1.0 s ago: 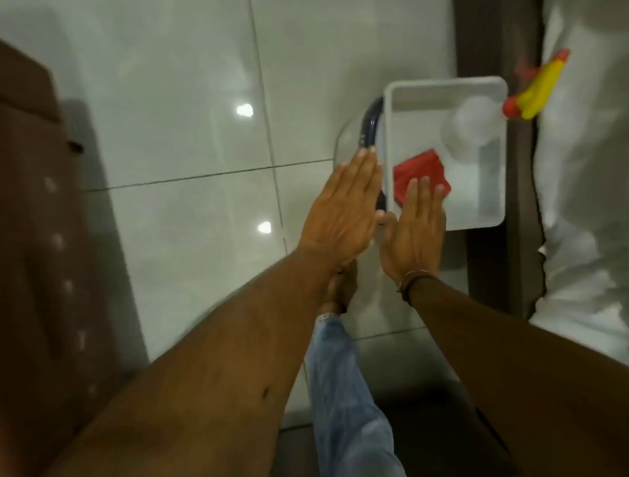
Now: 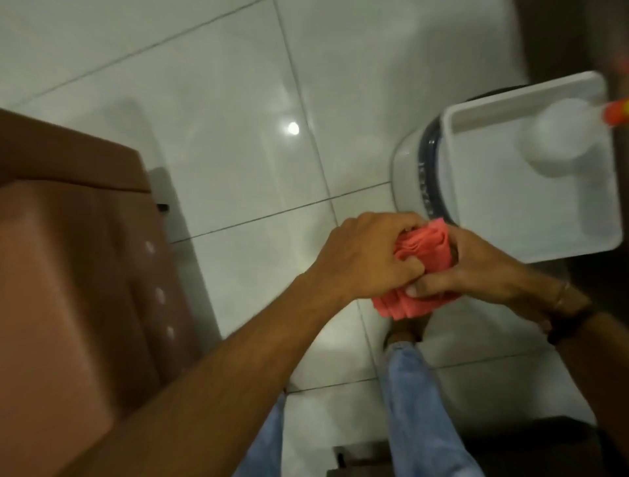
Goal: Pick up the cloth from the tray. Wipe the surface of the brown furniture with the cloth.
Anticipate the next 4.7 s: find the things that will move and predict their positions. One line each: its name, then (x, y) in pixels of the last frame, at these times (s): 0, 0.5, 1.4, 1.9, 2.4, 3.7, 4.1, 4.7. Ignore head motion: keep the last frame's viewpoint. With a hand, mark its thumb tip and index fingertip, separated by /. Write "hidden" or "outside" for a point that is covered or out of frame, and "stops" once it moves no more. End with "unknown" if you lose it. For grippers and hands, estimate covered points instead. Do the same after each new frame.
folded red cloth: (418, 270) (204, 284) (144, 231) (156, 255) (153, 287) (176, 329) (188, 350) (168, 374)
left hand: (423, 264)/(428, 236) (88, 301)/(51, 264) (90, 298)/(65, 265) (96, 297)/(69, 263) (98, 296)/(64, 264) (117, 348)/(94, 315) (119, 355)/(100, 328) (134, 405)/(112, 374)
right hand: (410, 298)/(398, 247) (197, 286)/(200, 265) (129, 237)/(144, 215) (143, 264)/(155, 241) (138, 290)/(152, 265) (159, 332)/(171, 308) (171, 356)/(184, 331) (162, 382)/(173, 354)

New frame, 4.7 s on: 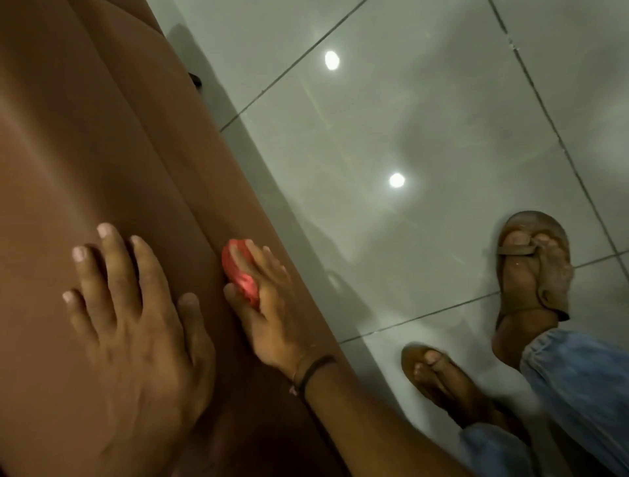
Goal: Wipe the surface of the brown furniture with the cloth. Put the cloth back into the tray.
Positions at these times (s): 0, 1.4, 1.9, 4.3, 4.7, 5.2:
folded red cloth: (240, 271) (334, 382) (250, 278) hidden outside hidden
left hand: (182, 302)/(127, 246) (208, 338)/(154, 283) (208, 331)/(156, 277) unknown
right hand: (232, 282)/(241, 238) (307, 372)/(315, 334) (233, 288)/(246, 249) unknown

